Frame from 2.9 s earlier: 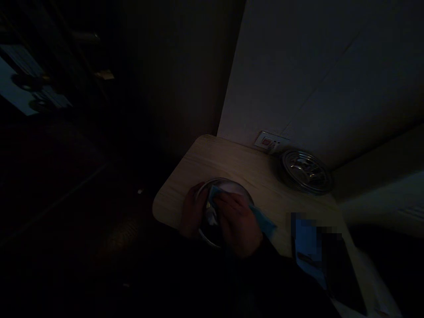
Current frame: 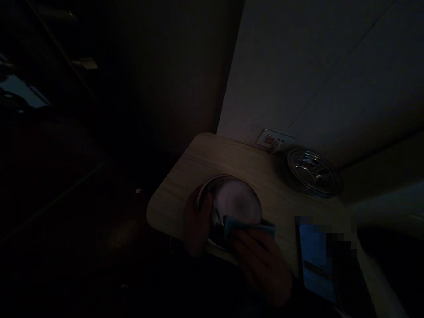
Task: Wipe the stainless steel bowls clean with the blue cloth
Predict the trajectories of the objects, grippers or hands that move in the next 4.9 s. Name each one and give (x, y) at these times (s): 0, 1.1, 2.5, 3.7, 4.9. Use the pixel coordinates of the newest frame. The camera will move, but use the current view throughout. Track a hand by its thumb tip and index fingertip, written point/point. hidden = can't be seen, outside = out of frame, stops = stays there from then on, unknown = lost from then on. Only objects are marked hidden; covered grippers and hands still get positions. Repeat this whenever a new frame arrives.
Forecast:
stainless steel bowl: (231, 210) (231, 217) (230, 217) (232, 218) (229, 220)
blue cloth: (248, 228) (250, 226) (250, 221) (253, 236) (256, 235)
right hand: (235, 242)/(223, 233) (231, 243)/(221, 231) (239, 242)/(230, 229) (229, 241)/(217, 230) (238, 235)/(227, 222)

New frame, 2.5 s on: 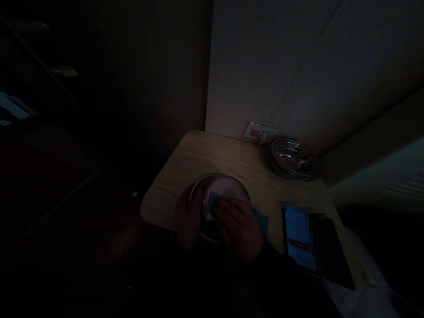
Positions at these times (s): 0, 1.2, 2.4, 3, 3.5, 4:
stainless steel bowl: (221, 207) (222, 208) (219, 209) (219, 211) (222, 205) (224, 199)
blue cloth: (237, 208) (239, 219) (242, 219) (249, 206) (248, 206) (233, 207)
right hand: (227, 227)/(218, 217) (217, 226)/(206, 218) (226, 221)/(215, 211) (254, 212)/(248, 202) (248, 215)/(242, 205) (231, 223)/(222, 214)

